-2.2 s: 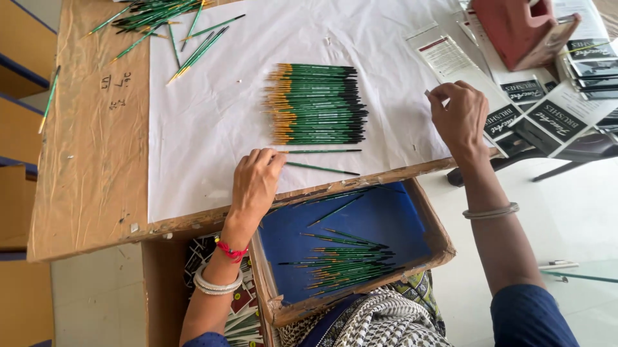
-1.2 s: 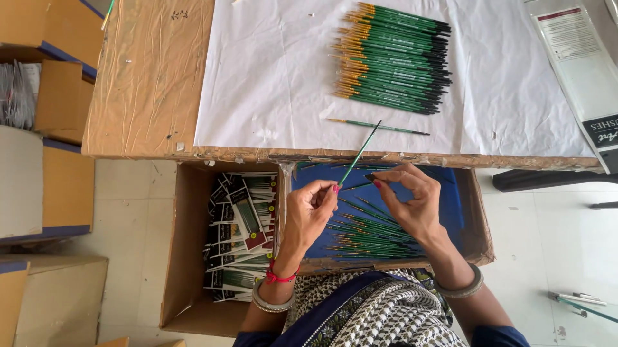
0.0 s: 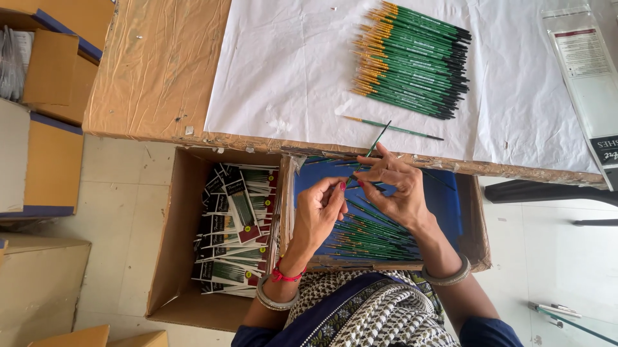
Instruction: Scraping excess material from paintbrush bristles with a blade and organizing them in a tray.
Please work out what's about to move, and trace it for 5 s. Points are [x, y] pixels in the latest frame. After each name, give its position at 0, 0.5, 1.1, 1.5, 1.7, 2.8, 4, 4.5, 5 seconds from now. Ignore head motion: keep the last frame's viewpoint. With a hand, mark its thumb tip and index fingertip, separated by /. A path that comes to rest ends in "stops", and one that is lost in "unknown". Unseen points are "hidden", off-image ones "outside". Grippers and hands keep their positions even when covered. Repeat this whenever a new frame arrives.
small dark blade: [354, 177] [358, 170] [355, 174] [351, 179] [362, 163] [354, 164] [365, 157] [357, 164] [368, 150]
right hand: [362, 183]/[357, 176] [363, 175]/[359, 168] [363, 178]/[359, 171] [360, 180]/[357, 172] [362, 171]/[360, 164] [362, 171]/[358, 161] [370, 161]/[367, 151] [367, 167]/[361, 158] [374, 155]/[371, 144]

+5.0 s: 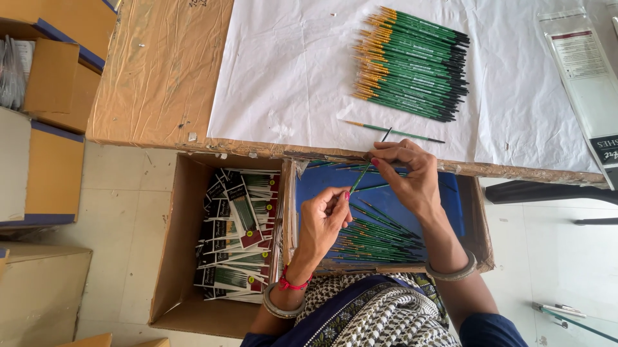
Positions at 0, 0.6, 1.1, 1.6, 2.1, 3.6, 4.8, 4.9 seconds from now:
green paintbrush: [369, 164] [369, 161] [367, 163] [365, 163] [366, 164] [392, 199] [411, 227] [411, 227]
green paintbrush: [395, 132] [395, 132] [395, 132] [395, 132] [395, 132] [395, 132] [401, 135] [409, 149]
small dark blade: [371, 157] [373, 176] [367, 187] [358, 187] [363, 186] [438, 112] [482, 117] [483, 117]
left hand: [348, 197]/[354, 191] [345, 194]/[352, 191] [344, 194]/[352, 192] [343, 194]/[352, 192] [344, 195]/[353, 192] [362, 218]/[367, 210] [362, 134]/[361, 133] [364, 151]/[359, 147]
right hand: [377, 162]/[374, 151] [378, 181]/[378, 174] [367, 191]/[367, 185] [362, 193]/[361, 187] [365, 189]/[364, 185] [439, 117]/[441, 110] [483, 120]/[487, 112] [486, 119]/[489, 112]

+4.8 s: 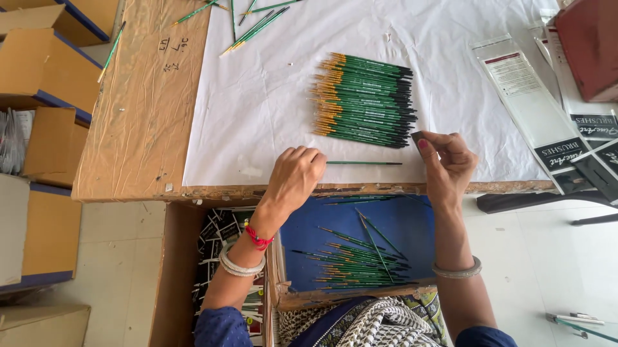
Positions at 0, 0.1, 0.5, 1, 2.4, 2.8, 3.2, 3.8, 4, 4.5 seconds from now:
green paintbrush: [355, 163] [361, 175] [338, 183] stops
small dark blade: [419, 140] [421, 139] [415, 140] [414, 139] [336, 194] [336, 192] [336, 191] [337, 192] [336, 194] [333, 198]
left hand: [320, 166]/[319, 165] [322, 182]/[317, 178] [322, 221]/[321, 213] [321, 221]/[321, 214] [327, 226]/[325, 224] stops
right hand: [421, 143]/[423, 135] [423, 141]/[425, 135] [417, 139]/[421, 134] [415, 140]/[418, 133] [341, 197]/[336, 191] [342, 195]/[337, 189] [342, 195]/[336, 188] [343, 196]/[338, 189] [342, 198]/[337, 192] [339, 203]/[334, 195]

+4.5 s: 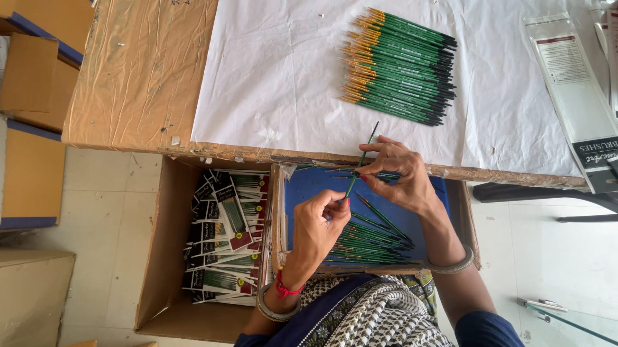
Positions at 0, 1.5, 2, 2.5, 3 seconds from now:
green paintbrush: [361, 162] [367, 164] [381, 217] hidden hidden
small dark blade: [358, 173] [369, 160] [434, 172] [493, 182] [539, 190]
left hand: [350, 202]/[345, 198] [357, 205]/[354, 202] [371, 232]/[370, 226] [302, 209]/[283, 196] [282, 235]/[271, 209]
right hand: [365, 180]/[360, 171] [377, 167]/[374, 160] [382, 149]/[383, 153] unknown

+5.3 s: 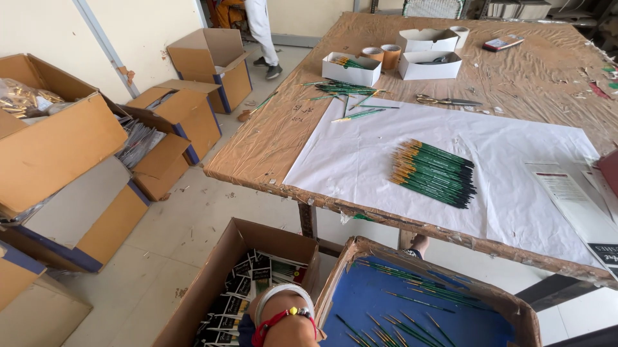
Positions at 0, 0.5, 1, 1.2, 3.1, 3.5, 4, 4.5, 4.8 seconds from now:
green paintbrush: hidden hidden hidden hidden hidden [436, 180] [421, 193] [413, 209] [408, 208]
small dark blade: hidden hidden outside outside [426, 338] [426, 346] outside outside [416, 335]
blue tray with taped rim: [425, 313] [429, 314] [419, 324] [409, 342] [399, 337] stops

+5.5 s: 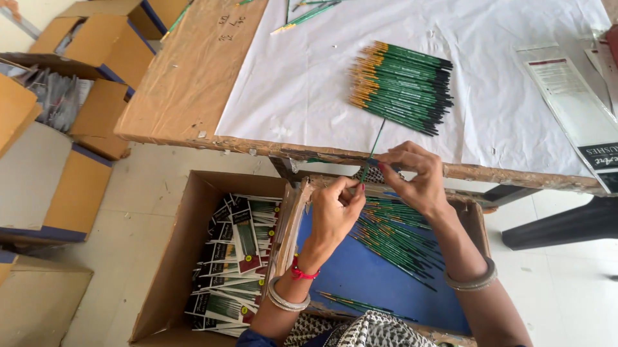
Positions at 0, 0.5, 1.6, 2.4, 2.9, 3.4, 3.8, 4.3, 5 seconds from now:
green paintbrush: [372, 154] [364, 146] [361, 149] [358, 150] [357, 150] [357, 150] [357, 151] [358, 156] [356, 158]
small dark blade: [376, 161] [363, 168] [375, 145] [358, 163] [371, 143] stops
left hand: [363, 187]/[362, 187] [355, 181]/[355, 181] [349, 186]/[351, 186] [346, 187]/[350, 190] [341, 188]/[349, 189] [338, 187]/[348, 189] [338, 188]/[345, 187] [340, 191]/[341, 186] [337, 192]/[335, 186]
right hand: [386, 165]/[382, 155] [373, 174]/[367, 162] [382, 150]/[378, 142] [368, 168]/[361, 157] [380, 148]/[376, 137] [380, 150]/[378, 140] stops

